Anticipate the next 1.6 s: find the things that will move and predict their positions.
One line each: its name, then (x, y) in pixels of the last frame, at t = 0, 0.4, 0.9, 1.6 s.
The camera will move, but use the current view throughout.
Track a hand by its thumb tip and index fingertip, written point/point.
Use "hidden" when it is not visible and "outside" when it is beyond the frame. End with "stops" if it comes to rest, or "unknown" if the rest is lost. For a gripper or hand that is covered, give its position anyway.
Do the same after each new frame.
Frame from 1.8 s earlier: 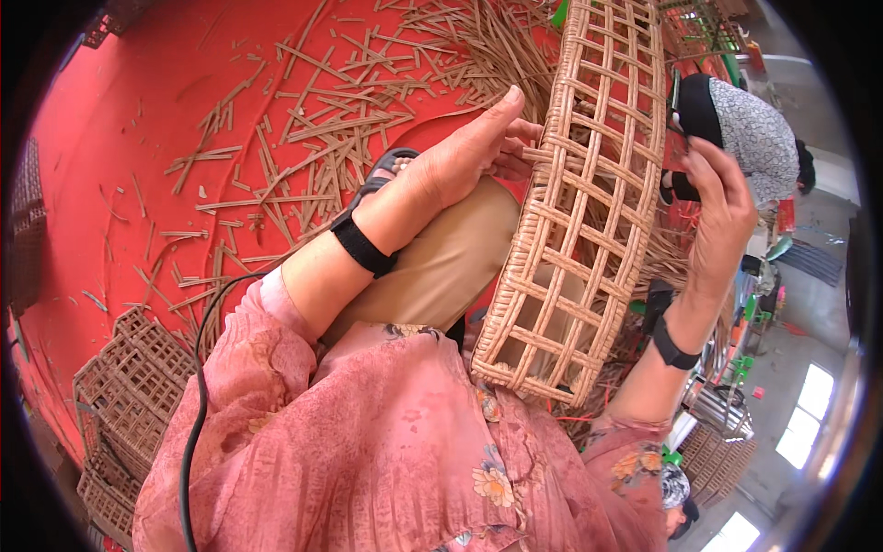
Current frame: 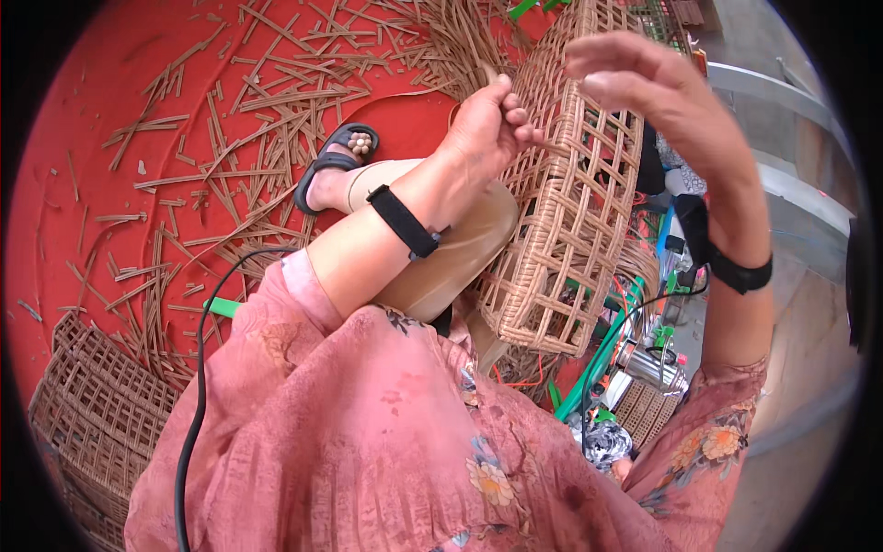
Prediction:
tan weaving strip: (508, 103) (524, 62) (594, 118) (591, 111)
left hand: (506, 79)/(506, 104) (558, 69)/(578, 108) (555, 143)/(559, 146) (536, 113)/(538, 108)
right hand: (595, 79)/(575, 59) (567, 113)/(550, 98) (642, 76)/(622, 82) (640, 115)/(644, 140)

